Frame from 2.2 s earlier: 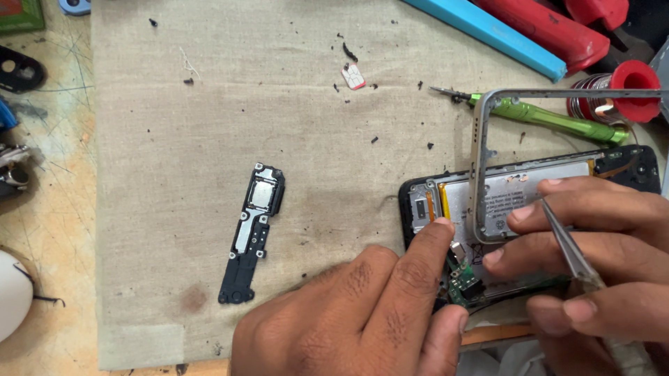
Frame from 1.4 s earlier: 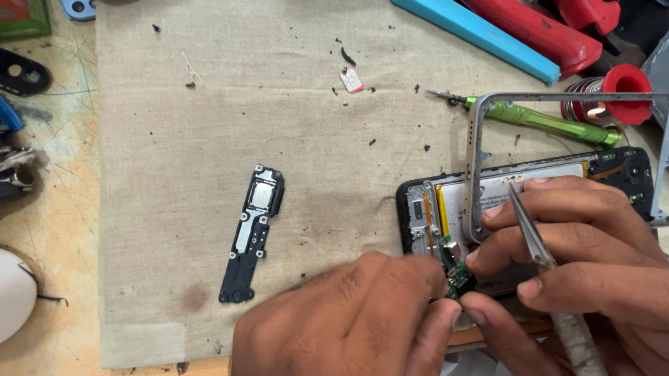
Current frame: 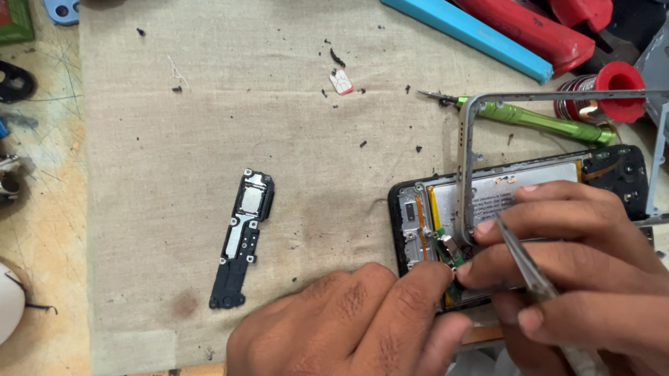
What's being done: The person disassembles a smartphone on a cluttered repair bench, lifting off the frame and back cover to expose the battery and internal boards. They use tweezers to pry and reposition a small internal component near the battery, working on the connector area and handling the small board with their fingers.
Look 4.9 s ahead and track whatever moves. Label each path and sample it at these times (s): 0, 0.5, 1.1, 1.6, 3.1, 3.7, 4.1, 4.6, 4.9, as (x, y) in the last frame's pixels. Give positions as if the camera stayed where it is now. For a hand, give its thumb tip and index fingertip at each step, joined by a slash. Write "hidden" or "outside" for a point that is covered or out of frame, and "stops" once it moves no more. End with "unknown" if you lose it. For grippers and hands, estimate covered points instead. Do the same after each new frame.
metal tweezers with tape-wrapped handle: (554, 311) (558, 288) (558, 283) (558, 290) (583, 375) hidden hidden hidden hidden
small green circuit board: (447, 257) (453, 266) (454, 261) (452, 259) (418, 265) stops
left hand: (458, 325)/(430, 273) (475, 330)/(421, 215) (478, 335)/(415, 197) (427, 282)/(398, 208) outside/(455, 305) outside/(390, 331) outside/(404, 361) outside/(419, 354) outside
right hand: (489, 282)/(540, 317) (485, 271)/(543, 281) (476, 271)/(540, 271) (479, 271)/(539, 276) (498, 309)/(540, 313) outside unknown

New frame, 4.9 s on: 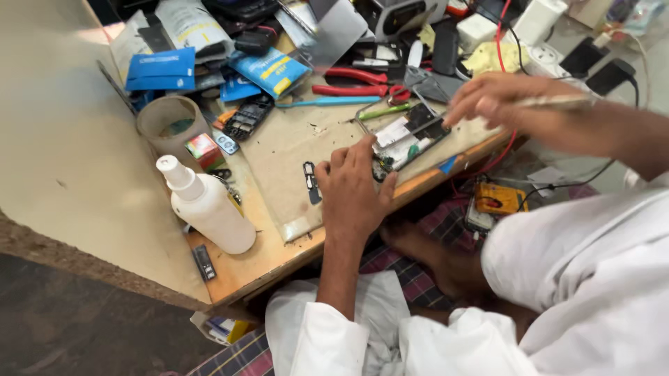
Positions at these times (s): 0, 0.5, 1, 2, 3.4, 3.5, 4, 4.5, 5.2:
metal tweezers with tape-wrapped handle: (538, 102) (397, 140) (406, 179) hidden (443, 138) (444, 139) (451, 147) (440, 146) (440, 151)
small green circuit board: (383, 163) hidden hidden hidden (408, 156) (409, 159) stops
left hand: (396, 177)/(370, 135) (394, 169)/(353, 111) (394, 176)/(356, 119) (400, 156)/(390, 121) (406, 158)/(403, 151) (409, 161)/(404, 154) stops
right hand: (476, 112)/(452, 127) (401, 154)/(379, 141) (416, 176)/(386, 167) (505, 142)/(497, 133) (419, 148)/(410, 135) (421, 150)/(411, 135) (428, 157)/(415, 146) (420, 154)/(412, 146) (424, 156)/(413, 148)

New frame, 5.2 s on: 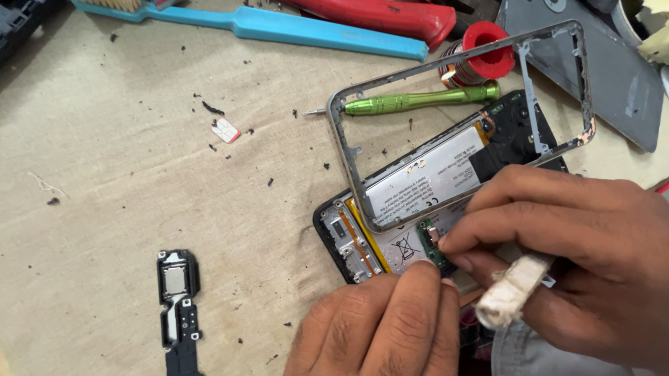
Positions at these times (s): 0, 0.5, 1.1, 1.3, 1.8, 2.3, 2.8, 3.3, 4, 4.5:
metal tweezers with tape-wrapped handle: (521, 282) (554, 280) (518, 294) (519, 289) (509, 292) (579, 249) (570, 315) (532, 312) (510, 274) (542, 258)
small green circuit board: (435, 248) (437, 246) (437, 248) (437, 248) (434, 249) (436, 249) (435, 248) (437, 251) (426, 256) (425, 235)
grey open phone frame: (463, 125) (463, 125) (463, 125) (463, 125) (463, 125) (463, 125) (463, 125) (463, 125) (463, 125) (473, 116)
left hand: (434, 301)/(441, 287) (439, 299)/(443, 290) (441, 299)/(437, 291) (444, 289)/(430, 275) (443, 288)/(428, 272) (439, 278)/(425, 266) (440, 286)/(426, 270) (438, 285)/(424, 273) (429, 289)/(429, 279) (426, 278)/(427, 247)
right hand: (472, 264)/(452, 235) (474, 255)/(460, 227) (509, 271)/(459, 236) (509, 269)/(463, 236) (477, 268)/(458, 239) (503, 226)/(498, 211) (507, 292)/(464, 258) (503, 292)/(453, 248) (457, 259)/(450, 233) (485, 246)/(482, 233)

